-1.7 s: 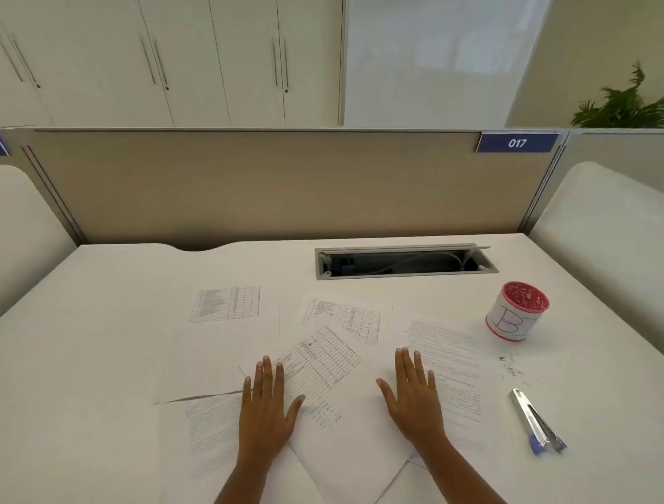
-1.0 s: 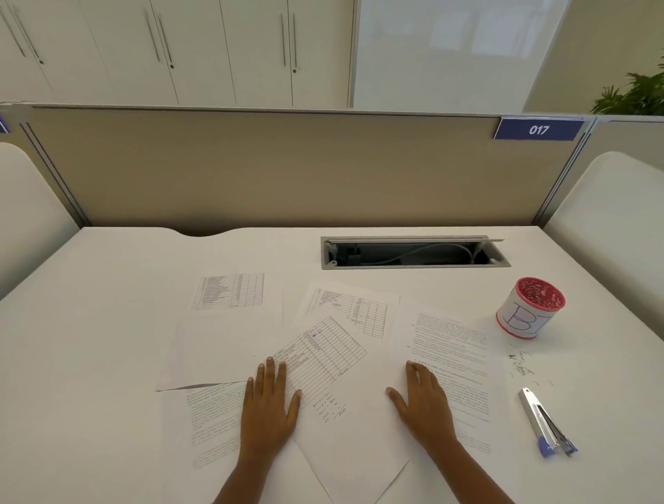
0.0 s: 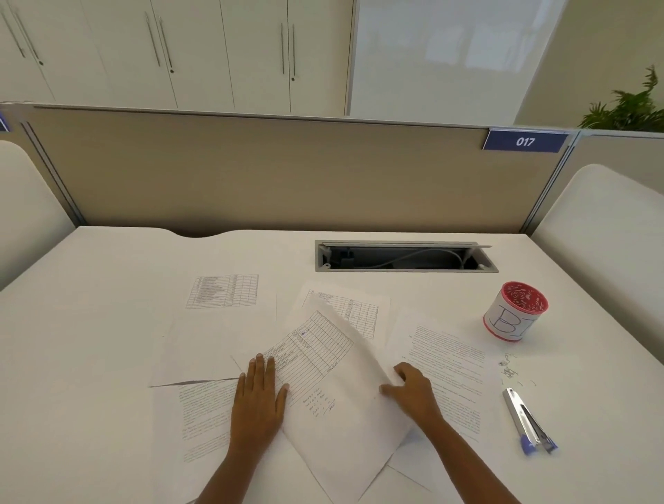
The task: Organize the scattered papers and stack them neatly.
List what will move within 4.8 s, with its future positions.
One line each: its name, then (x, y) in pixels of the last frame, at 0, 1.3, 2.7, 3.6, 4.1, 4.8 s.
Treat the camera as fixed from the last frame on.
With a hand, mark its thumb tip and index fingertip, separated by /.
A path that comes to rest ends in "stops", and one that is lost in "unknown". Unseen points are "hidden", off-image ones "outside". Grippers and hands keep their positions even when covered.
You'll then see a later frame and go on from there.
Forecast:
sheet with table and handwritten notes: (330, 395) (295, 338) (259, 337) (263, 369) (268, 379) hidden
sheet of printed paragraphs: (446, 389) (446, 389) (368, 359) (332, 358) (340, 366) (339, 351)
sheet with printed grid: (355, 315) (355, 315) (355, 315) (298, 439) (303, 463) hidden
left hand: (279, 375)/(266, 376) (252, 355)/(255, 345) (232, 372)/(240, 377) (259, 357)/(269, 363) (287, 394)/(288, 382) (291, 345)/(307, 347)
right hand: (380, 386)/(391, 381) (352, 417)/(396, 380) (342, 412)/(323, 374) (328, 427)/(304, 410) (319, 448)/(292, 429) (373, 368)/(371, 355)

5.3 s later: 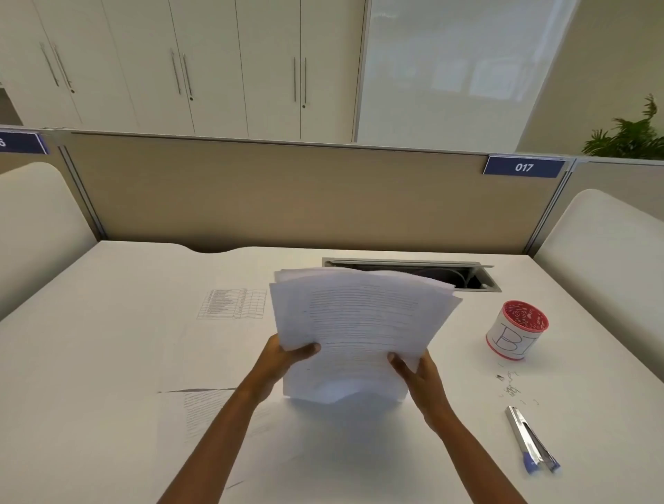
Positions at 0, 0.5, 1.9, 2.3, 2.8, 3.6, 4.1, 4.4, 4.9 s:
sheet of printed paragraphs: (355, 333) (383, 355) (383, 383) (380, 386) (388, 391) (410, 352) hidden hidden hidden
creased sheet with printed table: (222, 337) (220, 335) (236, 390) (232, 390) (254, 326) (337, 342) (349, 331) (356, 357) (361, 354)
sheet of printed text: (197, 426) (202, 434) (255, 467) (252, 465) (240, 436) (342, 463) hidden hidden hidden
left hand: (325, 346)/(320, 324) (279, 393)/(252, 362) (220, 393)/(162, 388) (211, 405)/(153, 412) (222, 329)/(213, 312) (304, 347)/(289, 343) (321, 320)/(310, 298) (325, 324)/(317, 315) (329, 340)/(321, 332)
right hand: (390, 353)/(396, 334) (419, 365)/(417, 357) (422, 385)/(418, 383) (420, 388)/(415, 384) (430, 395)/(429, 384) (409, 351)/(392, 355) (392, 335)/(401, 307) (394, 342)/(403, 325) (396, 362)/(403, 344)

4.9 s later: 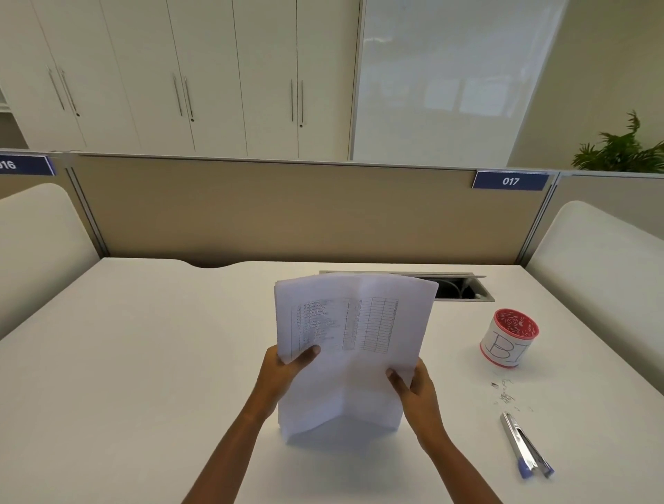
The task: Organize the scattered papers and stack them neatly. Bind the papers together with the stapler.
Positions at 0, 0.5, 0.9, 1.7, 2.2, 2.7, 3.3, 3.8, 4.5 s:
silver and blue stapler: (526, 446) (526, 446) (526, 446) (518, 439) (432, 349) (388, 227) (360, 249) (360, 247) (428, 257)
creased sheet with printed table: (349, 351) (346, 358) (346, 346) (329, 338) (332, 344) (332, 341) (341, 348) (342, 348) (324, 346)
left hand: (324, 347)/(317, 340) (318, 315)/(313, 304) (319, 343)/(310, 349) (300, 327)/(299, 333) (304, 322)/(300, 322) (314, 315)/(299, 330) (315, 322)/(313, 323) (315, 320)/(312, 317) (309, 319)/(297, 330)
right hand: (390, 370)/(397, 352) (392, 352)/(399, 332) (391, 360)/(390, 353) (527, 453)/(535, 446) (441, 357)/(418, 349) (368, 246)/(378, 220) (348, 271)/(345, 246) (348, 262)/(344, 242) (410, 257)/(417, 248)

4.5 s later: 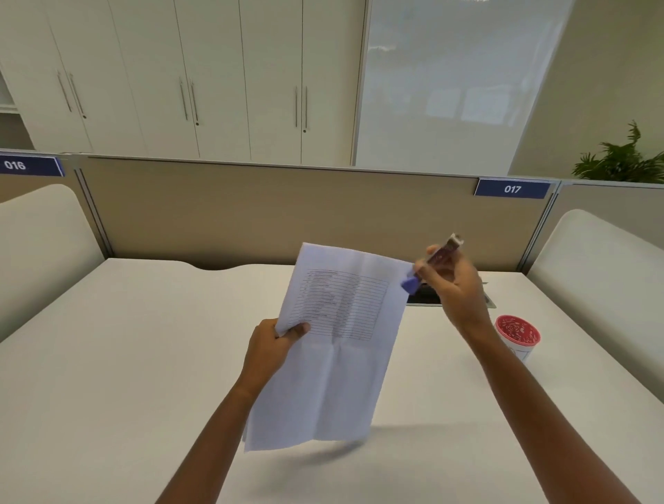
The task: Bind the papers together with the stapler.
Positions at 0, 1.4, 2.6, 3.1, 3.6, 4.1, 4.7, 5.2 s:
silver and blue stapler: (434, 262) (468, 430) (468, 430) (468, 430) (468, 430) (468, 430) (460, 416) (368, 354)
creased sheet with printed table: (329, 348) (340, 347) (347, 362) (333, 381) (355, 360) (315, 358) (308, 344) (321, 350)
left hand: (314, 322)/(302, 333) (319, 335)/(317, 325) (313, 276)/(320, 289) (344, 276)/(343, 256) (351, 282)/(346, 261) (305, 265)/(302, 271) (274, 282)/(272, 285) (300, 289)/(304, 299)
right hand: (415, 262)/(422, 253) (391, 321)/(391, 308) (337, 324)/(342, 298) (376, 289)/(359, 288) (367, 283)/(359, 289) (391, 300)/(390, 292) (465, 431)/(469, 422) (362, 337)/(342, 344)

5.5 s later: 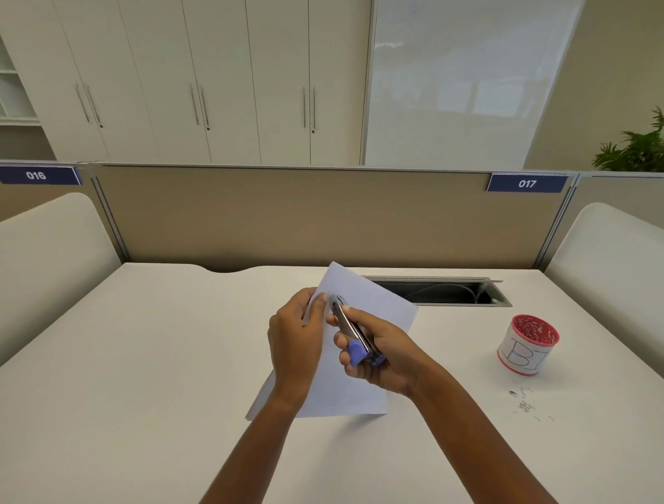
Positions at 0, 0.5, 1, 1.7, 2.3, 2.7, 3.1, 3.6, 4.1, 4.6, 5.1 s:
silver and blue stapler: (356, 333) (360, 329) (359, 336) (361, 335) (355, 344) (350, 348) (356, 335) (355, 349) (347, 342) (348, 336) (354, 336)
creased sheet with printed table: (330, 353) (332, 349) (331, 356) (363, 357) (350, 359) (332, 364) (333, 358) (341, 370) (341, 367) (341, 344) (346, 335)
left hand: (318, 290)/(323, 296) (322, 291)/(328, 293) (326, 295)/(331, 291) (330, 291)/(343, 298) (333, 296)/(341, 303) (333, 300)/(335, 313) (335, 295)/(334, 294) (315, 301)/(323, 310) (319, 300)/(328, 303) (319, 297)/(328, 298) (322, 299)/(332, 298)
right hand: (344, 307)/(324, 325) (345, 300)/(326, 319) (342, 304)/(327, 325) (349, 303)/(328, 322) (340, 304)/(323, 326) (335, 308)/(323, 329) (339, 305)/(336, 316) (336, 315)/(322, 334) (331, 307)/(314, 327) (331, 301)/(316, 323) (341, 302)/(315, 314)

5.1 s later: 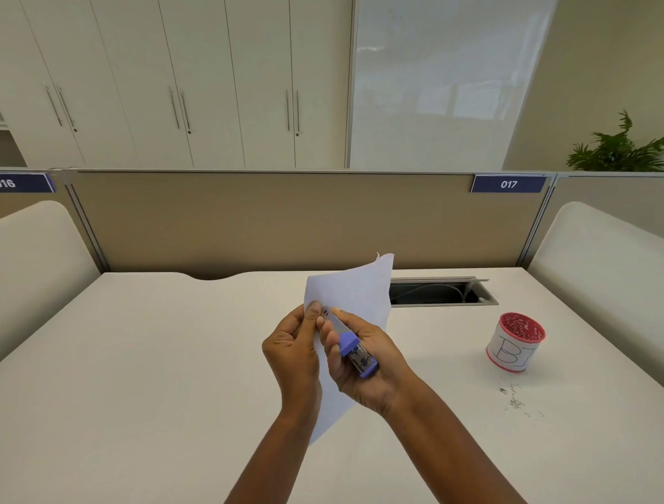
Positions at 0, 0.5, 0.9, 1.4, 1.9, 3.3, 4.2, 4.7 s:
silver and blue stapler: (351, 345) (352, 334) (352, 321) (346, 317) (323, 343) (352, 321) (343, 330) (390, 334)
creased sheet with printed table: (340, 343) (353, 375) (345, 373) (344, 377) (343, 366) (352, 384) (361, 391) (344, 358)
left hand: (315, 306)/(324, 305) (320, 303)/(329, 305) (321, 303)/(330, 305) (324, 301)/(334, 301) (327, 293)/(330, 297) (330, 303)/(338, 304) (335, 311)/(334, 310) (319, 295)/(319, 300)
right hand: (334, 309)/(308, 323) (336, 311)/(340, 314) (336, 319)/(340, 312) (330, 311)/(336, 301) (317, 358)/(317, 345) (344, 326)/(346, 317) (347, 341)/(341, 323) (375, 337)/(379, 333)

